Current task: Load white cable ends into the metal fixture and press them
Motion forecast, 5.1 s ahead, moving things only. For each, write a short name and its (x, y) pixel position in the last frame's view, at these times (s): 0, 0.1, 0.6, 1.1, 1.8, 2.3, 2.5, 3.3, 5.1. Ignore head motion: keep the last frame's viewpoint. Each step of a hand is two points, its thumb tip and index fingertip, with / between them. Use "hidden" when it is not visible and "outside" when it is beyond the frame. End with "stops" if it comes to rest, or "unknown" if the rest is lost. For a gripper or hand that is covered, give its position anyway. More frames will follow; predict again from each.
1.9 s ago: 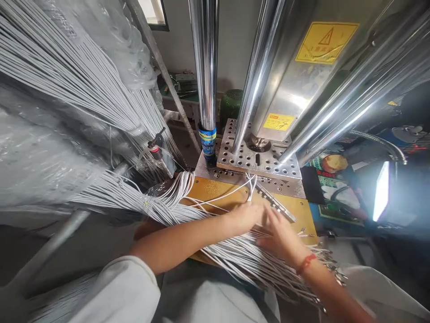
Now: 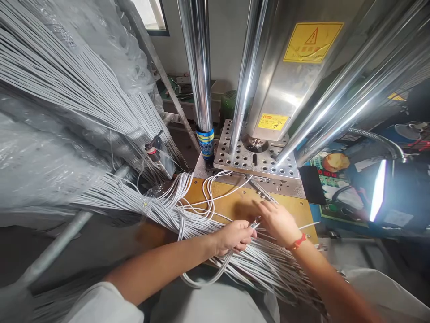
metal fixture bar: (265, 193) (265, 193) (261, 190) (265, 195) (263, 197) (260, 198) (258, 196) (259, 198) (259, 203)
small bunch of white cables: (230, 251) (232, 251) (236, 246) (237, 245) (238, 247) (238, 248) (238, 248) (232, 245) (236, 239)
left hand: (257, 231)/(254, 236) (258, 233)/(256, 237) (259, 217)/(256, 223) (259, 217)/(258, 221) (261, 221)/(262, 225) (261, 221)/(261, 226) (260, 216)/(260, 223) (256, 214)/(256, 220) (251, 200)/(250, 205)
right hand: (259, 217)/(252, 208) (263, 215)/(257, 206) (269, 211)/(266, 202) (272, 218)/(269, 212) (268, 221)/(265, 215) stops

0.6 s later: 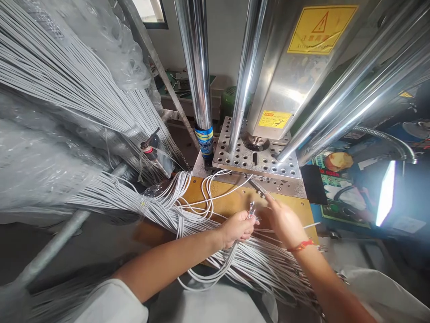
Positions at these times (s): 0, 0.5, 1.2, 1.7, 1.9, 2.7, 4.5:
metal fixture bar: (262, 192) (266, 197) (263, 199) (261, 200) (259, 198) (259, 200) (259, 204)
left hand: (259, 219)/(256, 224) (259, 218)/(259, 222) (261, 222)/(262, 226) (262, 222)/(261, 227) (260, 217)/(260, 224) (256, 215)/(256, 220) (251, 200)/(250, 205)
right hand: (270, 212)/(266, 202) (272, 219)/(270, 213) (268, 222)/(265, 215) stops

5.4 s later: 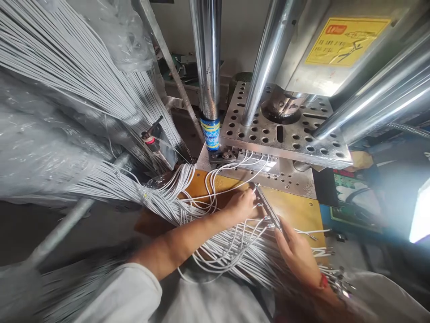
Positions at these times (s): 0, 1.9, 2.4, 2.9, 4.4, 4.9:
metal fixture bar: (259, 159) hidden hidden (266, 162) (285, 188) (274, 174)
metal fixture bar: (267, 207) (266, 222) (266, 222) (266, 222) (266, 222) (267, 201)
small bunch of white cables: (222, 170) (238, 166) (239, 166) (247, 179) (196, 163) (195, 152)
small bunch of white cables: hidden (239, 232) (239, 232) (239, 232) (239, 232) (247, 209)

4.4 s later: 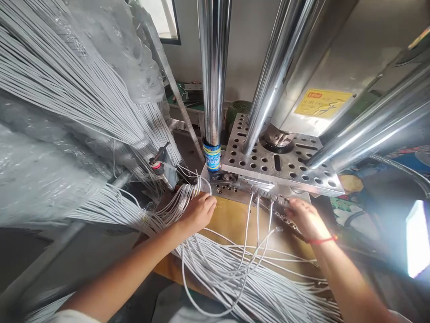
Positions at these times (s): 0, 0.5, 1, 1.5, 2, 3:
metal fixture bar: (285, 216) (274, 202) stops
small bunch of white cables: (198, 187) (198, 176) stops
small bunch of white cables: (257, 224) (255, 217) (252, 210) (252, 217) stops
left hand: (213, 203)/(215, 207) (228, 194)/(232, 195) (247, 182)/(253, 182) (263, 190)/(260, 193) (264, 178)/(268, 175) (258, 184)/(260, 181)

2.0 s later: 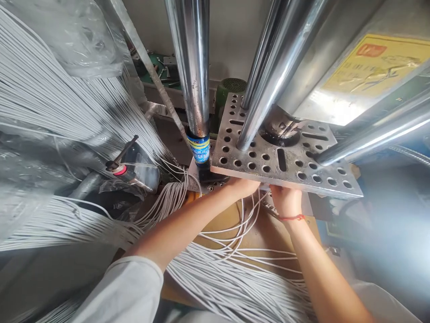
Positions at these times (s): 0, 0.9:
left hand: (261, 173)/(266, 169) (254, 180)/(256, 176)
right hand: (272, 182)/(269, 181) (261, 171)/(261, 160)

